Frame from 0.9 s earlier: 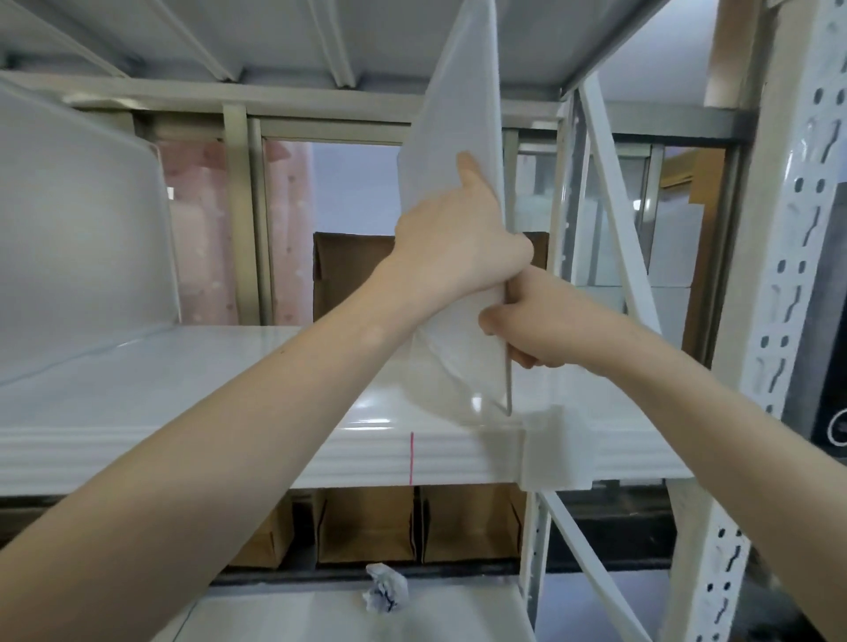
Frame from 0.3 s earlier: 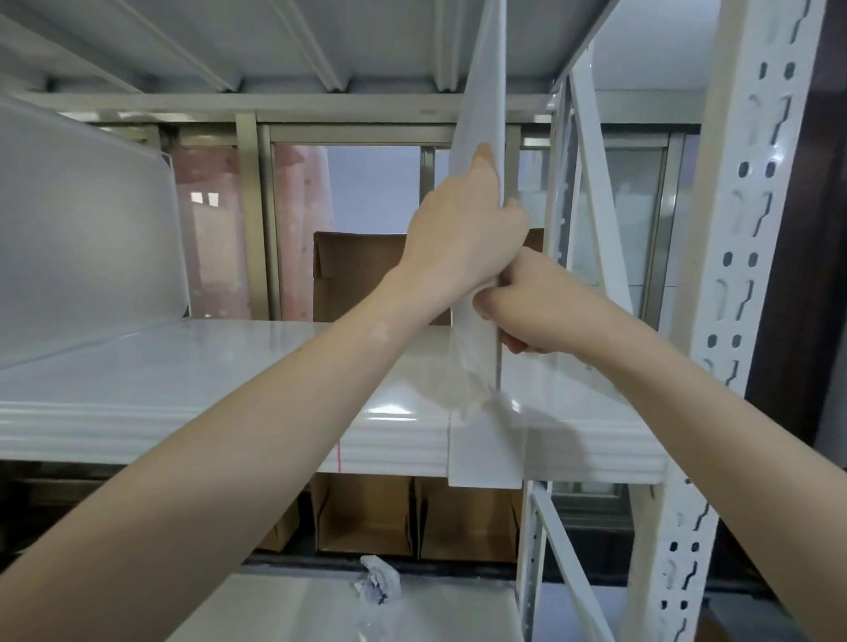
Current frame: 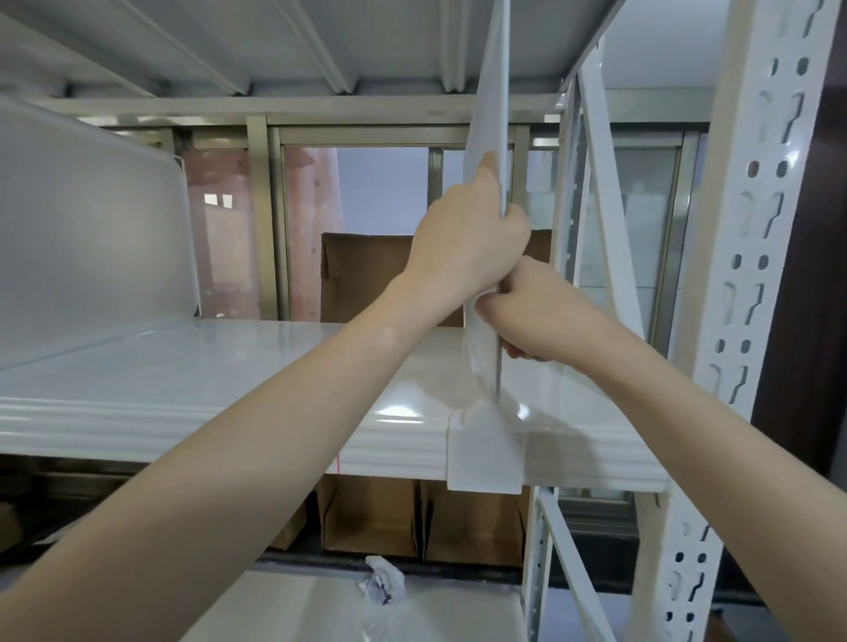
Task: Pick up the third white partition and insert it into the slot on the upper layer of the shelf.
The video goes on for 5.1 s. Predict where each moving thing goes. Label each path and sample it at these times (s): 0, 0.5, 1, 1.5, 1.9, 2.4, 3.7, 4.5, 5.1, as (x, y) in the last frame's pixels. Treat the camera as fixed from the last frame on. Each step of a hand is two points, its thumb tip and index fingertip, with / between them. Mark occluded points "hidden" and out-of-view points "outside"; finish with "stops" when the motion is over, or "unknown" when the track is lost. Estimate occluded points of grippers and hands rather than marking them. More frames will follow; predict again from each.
white translucent partition panel: (487, 199) (483, 208) (505, 217) (492, 233) (492, 229) (487, 231) (482, 240) (460, 256) (400, 263)
white plastic slot clip: (486, 450) (486, 450) (486, 450) (486, 450) (486, 450) (486, 450) (485, 448) (479, 447) (408, 442)
left hand: (500, 204)/(493, 166) (494, 205)/(487, 184) (508, 252)/(491, 284) (494, 253)/(480, 292) (498, 258)/(486, 298) (479, 290)/(474, 320) (504, 426)/(487, 416) (491, 416)/(477, 414) (417, 415)/(404, 411)
right hand: (494, 301)/(491, 310) (484, 305)/(485, 324) (505, 336)/(515, 352) (496, 340)/(504, 353) (498, 351)/(505, 364) (486, 366)/(492, 383) (486, 415)/(489, 412) (481, 418)/(485, 418) (408, 411)/(417, 411)

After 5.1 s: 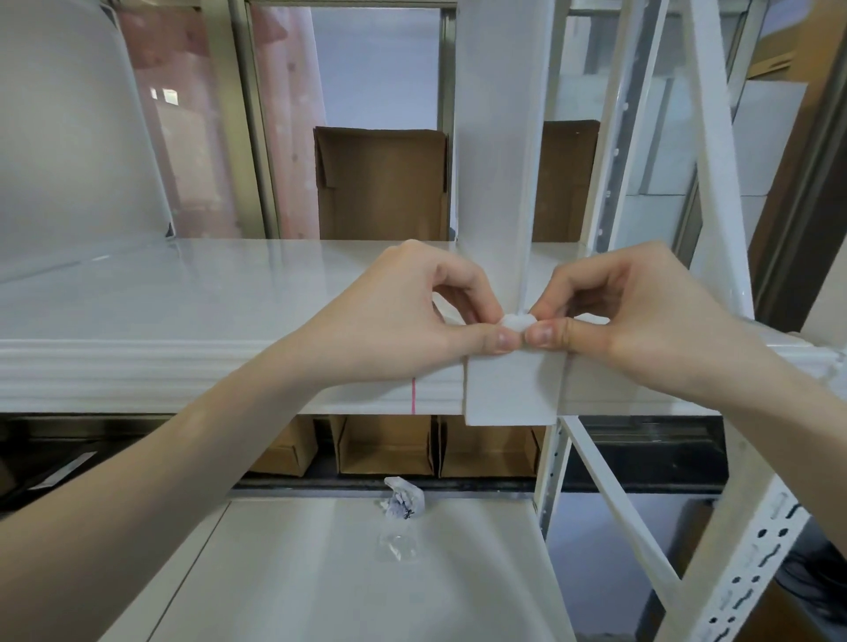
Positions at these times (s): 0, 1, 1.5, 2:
white translucent partition panel: (499, 126) (434, 101) (451, 99) (407, 42)
white plastic slot clip: (512, 375) (444, 375) (454, 381) (422, 398)
left hand: (526, 340)/(508, 335) (460, 341)/(444, 333) (463, 341)/(455, 336) (320, 416)/(352, 328)
right hand: (511, 336)/(523, 336) (440, 328)/(453, 337) (457, 326)/(446, 325) (470, 334)/(454, 260)

